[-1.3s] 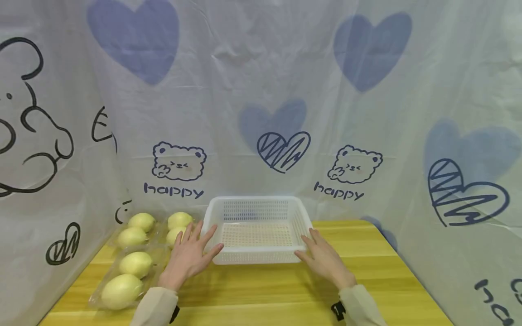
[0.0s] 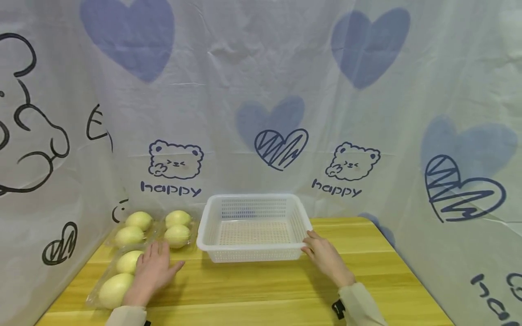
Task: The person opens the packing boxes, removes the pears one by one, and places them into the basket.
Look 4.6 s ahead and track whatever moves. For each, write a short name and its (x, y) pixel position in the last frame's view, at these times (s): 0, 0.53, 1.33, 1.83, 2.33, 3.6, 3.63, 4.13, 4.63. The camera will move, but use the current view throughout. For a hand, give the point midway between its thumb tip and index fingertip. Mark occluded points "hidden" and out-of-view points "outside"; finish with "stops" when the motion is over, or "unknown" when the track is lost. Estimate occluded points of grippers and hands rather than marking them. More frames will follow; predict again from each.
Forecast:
clear plastic clamshell box: (123, 277) (123, 277) (128, 276) (130, 278) (132, 277) (173, 286) (174, 286) (196, 291) (212, 290)
yellow pear: (115, 290) (115, 290) (127, 292) (129, 292) (130, 291) (167, 301) (168, 301) (191, 306) (208, 304)
yellow pear: (129, 263) (129, 263) (137, 261) (138, 262) (138, 263) (179, 271) (180, 271) (199, 275) (214, 274)
left hand: (179, 246) (162, 253) (149, 252) (145, 251) (139, 250) (171, 262) (172, 262) (190, 267) (206, 266)
right hand: (298, 242) (298, 241) (298, 242) (298, 241) (298, 241) (297, 240) (297, 240) (293, 241) (286, 245)

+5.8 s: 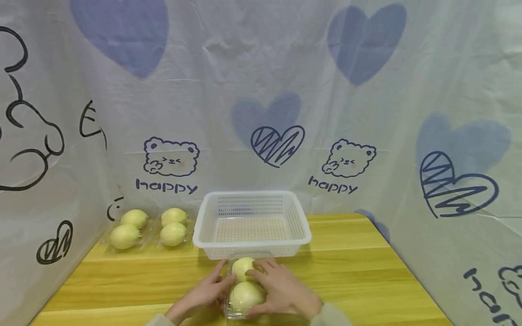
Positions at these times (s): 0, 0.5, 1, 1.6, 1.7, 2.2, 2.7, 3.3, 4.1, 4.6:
left hand: (231, 261) (227, 284) (228, 297) (229, 300) (228, 301) (229, 297) (228, 278) (231, 256) stops
right hand: (244, 286) (234, 289) (233, 293) (232, 291) stops

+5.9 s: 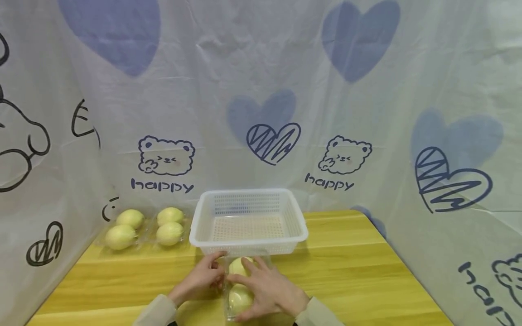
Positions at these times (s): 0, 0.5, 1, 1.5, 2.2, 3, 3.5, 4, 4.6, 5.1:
clear plastic clamshell box: (246, 286) (246, 287) (246, 288) (246, 287) (262, 287) (270, 288) (273, 288) stops
left hand: (228, 256) (225, 263) (225, 265) (224, 265) (225, 267) (226, 266) (227, 264) (228, 262) (229, 261) (239, 264)
right hand: (230, 290) (230, 290) (235, 274) (247, 264) (284, 245) (302, 263) (301, 260) (293, 240) (286, 233) (282, 235)

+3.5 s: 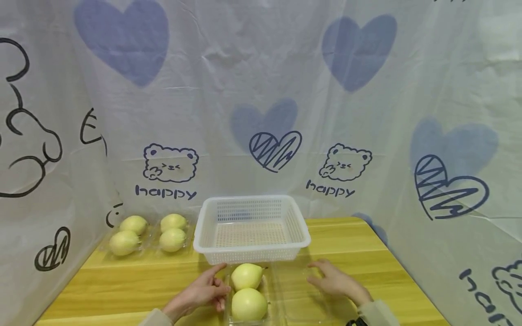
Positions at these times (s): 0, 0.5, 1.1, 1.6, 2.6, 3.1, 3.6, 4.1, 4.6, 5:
yellow pear: (249, 306) (249, 306) (249, 306) (249, 306) (258, 300) (258, 297) (259, 293) (258, 288) (254, 276) (244, 262)
left hand: (229, 270) (231, 268) (231, 266) (242, 269) (264, 289) (265, 291) (265, 287) (265, 282) (258, 270) (250, 255)
right hand: (303, 266) (294, 246) (287, 239) (284, 241) stops

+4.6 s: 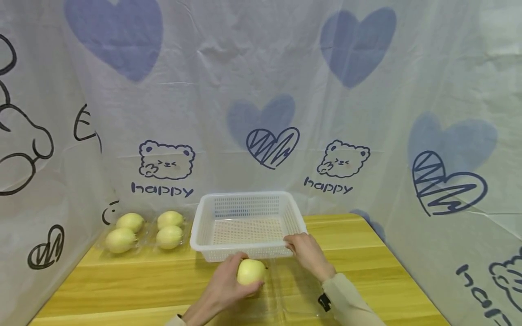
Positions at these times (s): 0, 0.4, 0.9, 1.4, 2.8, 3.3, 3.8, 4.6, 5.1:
yellow pear: (250, 273) (240, 259) (219, 233) (214, 230) (220, 227) hidden hidden hidden hidden
left hand: (255, 268) (248, 253) (225, 227) (222, 216) (230, 228) (233, 235) (231, 235) (225, 232) (228, 238)

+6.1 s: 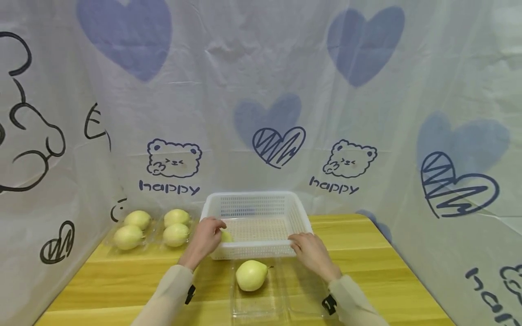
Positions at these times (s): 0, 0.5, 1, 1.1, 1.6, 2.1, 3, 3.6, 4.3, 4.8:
yellow pear: (251, 275) (251, 275) (251, 275) (251, 275) (249, 278) (249, 281) (251, 272) (251, 251) (250, 228) (248, 230)
left hand: (223, 226) (214, 229) (204, 225) stops
right hand: (287, 238) (281, 244) (259, 260) (256, 262) (248, 271) (247, 275) (247, 268) (250, 246) (246, 224) (243, 225)

